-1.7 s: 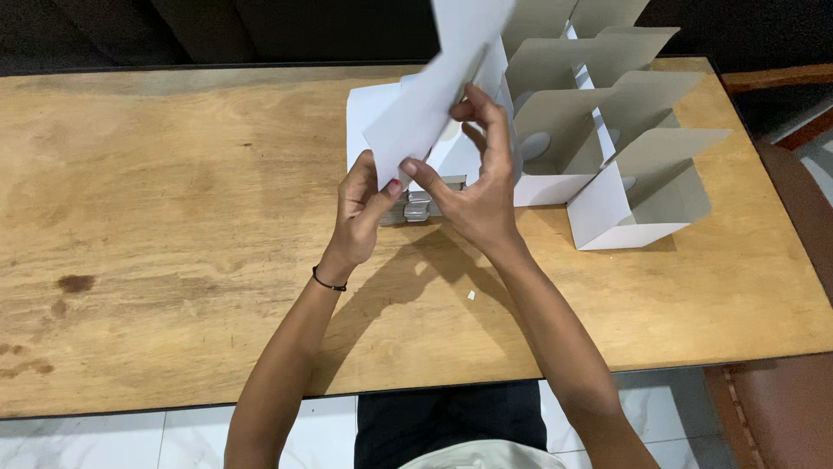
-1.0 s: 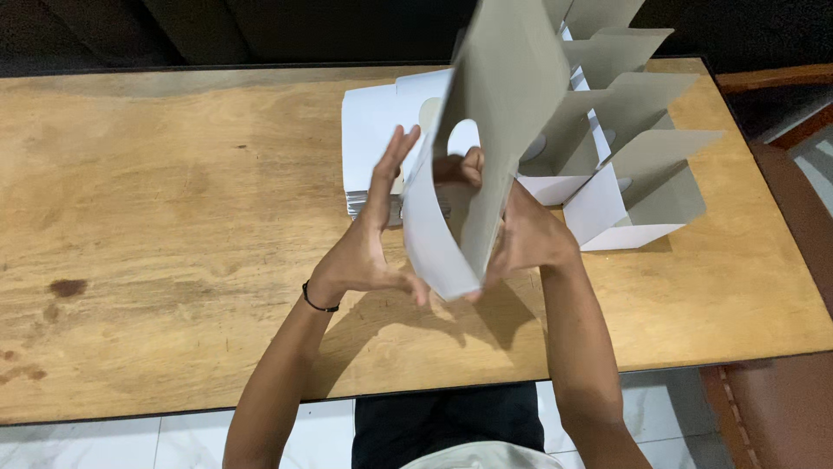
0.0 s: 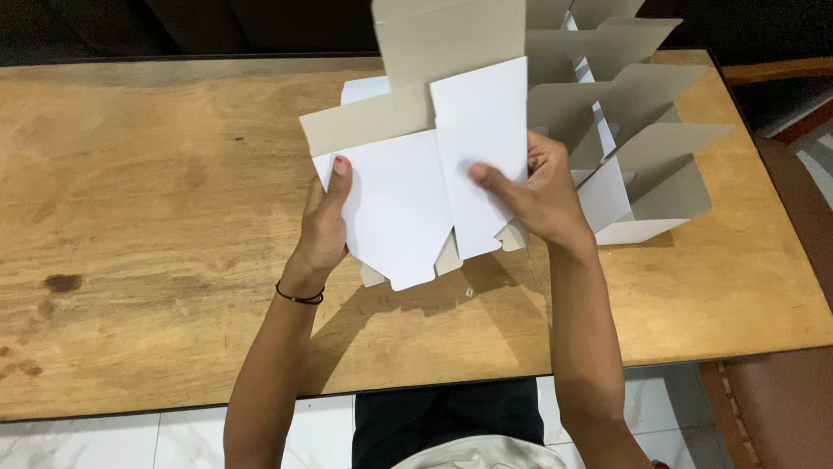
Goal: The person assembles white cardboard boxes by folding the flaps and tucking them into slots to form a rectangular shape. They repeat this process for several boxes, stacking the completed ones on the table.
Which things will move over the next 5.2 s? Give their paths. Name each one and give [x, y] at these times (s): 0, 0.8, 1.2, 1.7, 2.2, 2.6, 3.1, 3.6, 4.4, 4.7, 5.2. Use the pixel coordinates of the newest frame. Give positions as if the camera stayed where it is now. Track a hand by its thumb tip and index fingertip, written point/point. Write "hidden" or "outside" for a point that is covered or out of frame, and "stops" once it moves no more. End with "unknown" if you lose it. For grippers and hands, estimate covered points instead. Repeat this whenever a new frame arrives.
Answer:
white cardboard box: [429, 156] [451, 153] [433, 145] [439, 125] [428, 144] [447, 141] [408, 153] [391, 156] [395, 95] [377, 96] [329, 110]
left hand: [332, 165]/[365, 158] [337, 187]/[382, 194] [318, 172]/[355, 194] [340, 165]/[364, 193] [314, 164]/[343, 192] [360, 164]/[346, 130] [383, 179]/[363, 141] [315, 144]/[390, 135] [359, 171]/[324, 111] [377, 186]/[299, 116] [324, 160]/[248, 122]
right hand: [460, 171]/[481, 163] [552, 118]/[523, 144] [532, 137]/[508, 168] [531, 138]/[503, 166] [523, 154]/[492, 166] [542, 132]/[514, 146] [470, 158]/[457, 106] [421, 245]/[410, 117] [430, 105]/[468, 65] [428, 99]/[452, 84] [369, 160]/[420, 100]

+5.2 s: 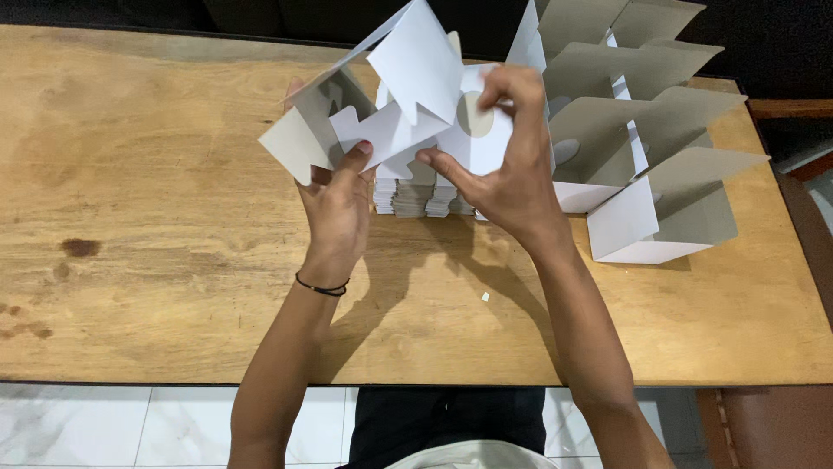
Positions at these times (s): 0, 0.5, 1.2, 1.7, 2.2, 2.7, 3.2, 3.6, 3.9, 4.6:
white cardboard box: [377, 102] [401, 100] [561, 25] [557, 30] [551, 34] [553, 50] [551, 48] [557, 53] [565, 50] [561, 42]
left hand: [368, 151]/[295, 105] [383, 152]/[317, 93] [517, 75]/[537, 68] [527, 83]/[533, 89] [523, 87]/[525, 99] [507, 80]/[513, 88] [494, 96]/[498, 101] [500, 89]/[473, 111] [517, 113]/outside [505, 116]/[493, 44]
right hand: [422, 153]/[485, 99] [430, 151]/[422, 146] [570, 77]/[562, 63] [547, 81]/[536, 80] [547, 84]/[534, 83] [581, 84]/[575, 83] [579, 95]/[581, 93] [574, 96]/[592, 98] [617, 81]/[621, 87] [593, 111]/[633, 105]

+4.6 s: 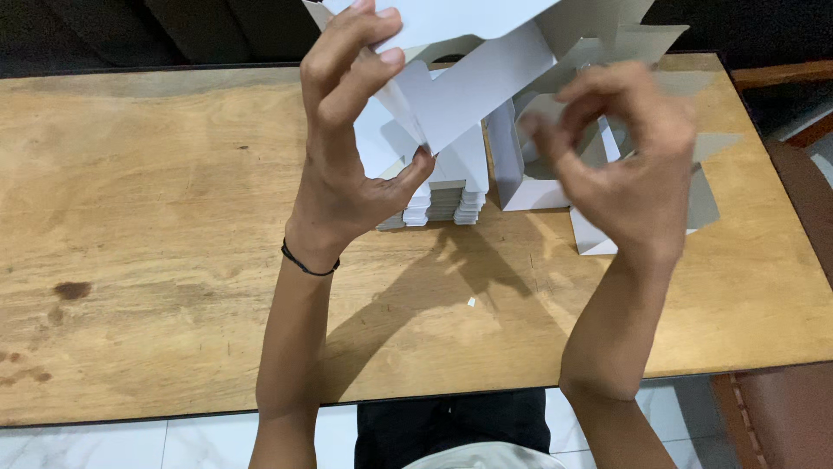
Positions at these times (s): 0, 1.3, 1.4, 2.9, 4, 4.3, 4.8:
white cardboard box: [469, 59] [526, 93] [532, 92] [465, 77] [475, 71] [480, 75] [473, 73]
left hand: [433, 135]/[394, 71] [464, 189]/[376, 45] [466, 188]/[413, 83] [410, 96]/[375, 53] [412, 90]/[381, 28] [425, 95]/[400, 35] [405, 84]/[371, 4]
right hand: [531, 117]/[565, 108] [593, 138]/[688, 36] [591, 116]/[669, 40] [525, 95]/[562, 103] [459, 143]/[467, 81] [483, 135]/[478, 95] [442, 143]/[467, 99]

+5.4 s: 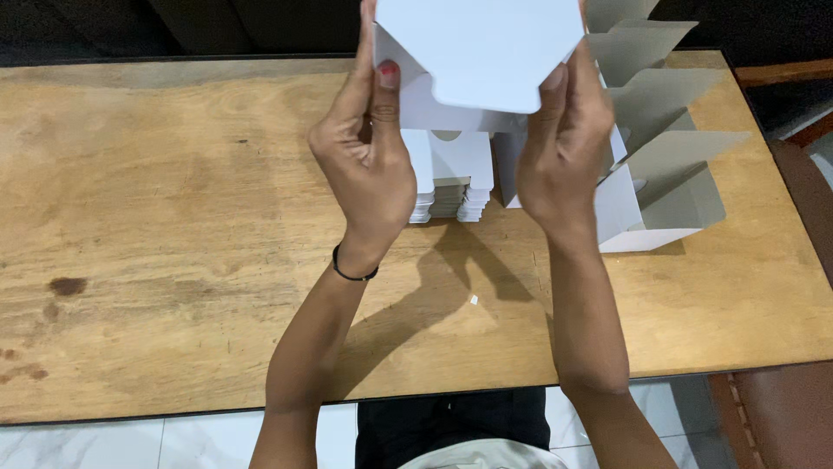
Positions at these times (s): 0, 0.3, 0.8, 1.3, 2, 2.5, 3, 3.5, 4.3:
white cardboard box: [475, 63] [465, 67] [445, 70] [492, 60] [515, 54] [471, 86] [491, 98] [486, 96] [463, 94]
left hand: [386, 75]/[364, 18] [374, 71]/[375, 36] [353, 66]/[340, 32] [419, 78]/[394, 22] [422, 86]/[408, 38] [430, 108]/[420, 13] [498, 134]/[512, 96] [468, 118]/[485, 72] [411, 86]/[438, 57]
right hand: [558, 77]/[551, 50] [556, 86]/[585, 6] [531, 94]/[556, 13] [588, 67]/[601, 4] [614, 69]/[621, 6] [555, 66]/[554, 10] [583, 67]/[562, 29] [556, 64]/[551, 26] [540, 85]/[528, 41]

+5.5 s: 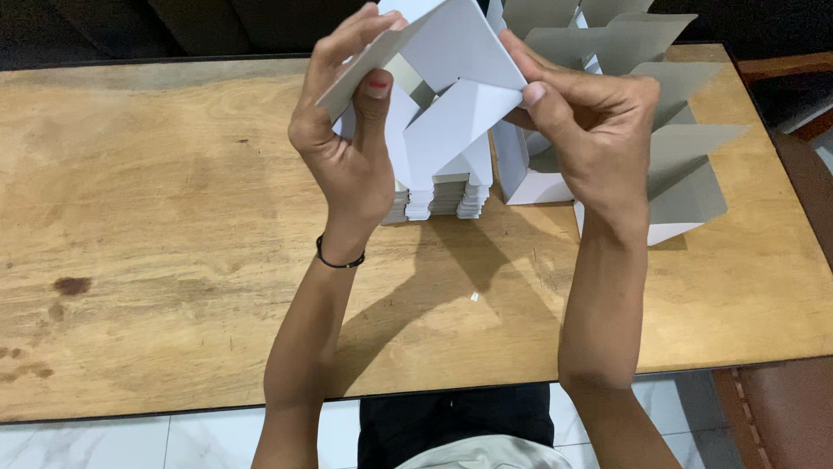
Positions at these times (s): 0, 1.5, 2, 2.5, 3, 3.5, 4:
white cardboard box: [436, 85] [477, 72] [479, 74] [479, 79] [476, 80] [496, 83] [505, 88]
left hand: [376, 74]/[394, 35] [466, 97]/[402, 8] [462, 95]/[400, 13] [457, 102]/[404, 7] [432, 83]/[433, 48] [470, 116]/[450, 46] [508, 157]/[463, 30]
right hand: [526, 89]/[514, 61] [524, 86]/[560, 2] [526, 89]/[555, 3] [538, 82]/[551, 6] [525, 83]/[525, 15] [554, 74]/[552, 14] [561, 73]/[553, 16]

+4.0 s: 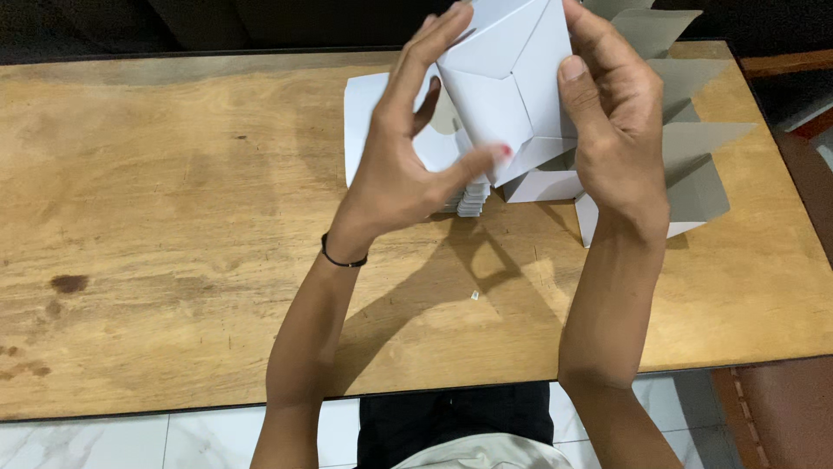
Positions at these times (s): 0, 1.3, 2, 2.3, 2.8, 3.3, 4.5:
white cardboard box: [508, 81] [509, 80] [465, 78] [468, 80] [457, 77] [469, 80] [493, 77]
left hand: [511, 152]/[466, 21] [493, 115]/[416, 7] [491, 145]/[403, 46] [481, 141]/[401, 27] [465, 122]/[372, 19] [460, 128]/[396, 21] [494, 140]/[419, 9]
right hand: [566, 65]/[558, 6] [536, 92]/[566, 0] [508, 84]/[529, 5] [532, 76]/[539, 7] [499, 109]/[523, 9] [532, 82]/[537, 6] [548, 85]/[551, 12]

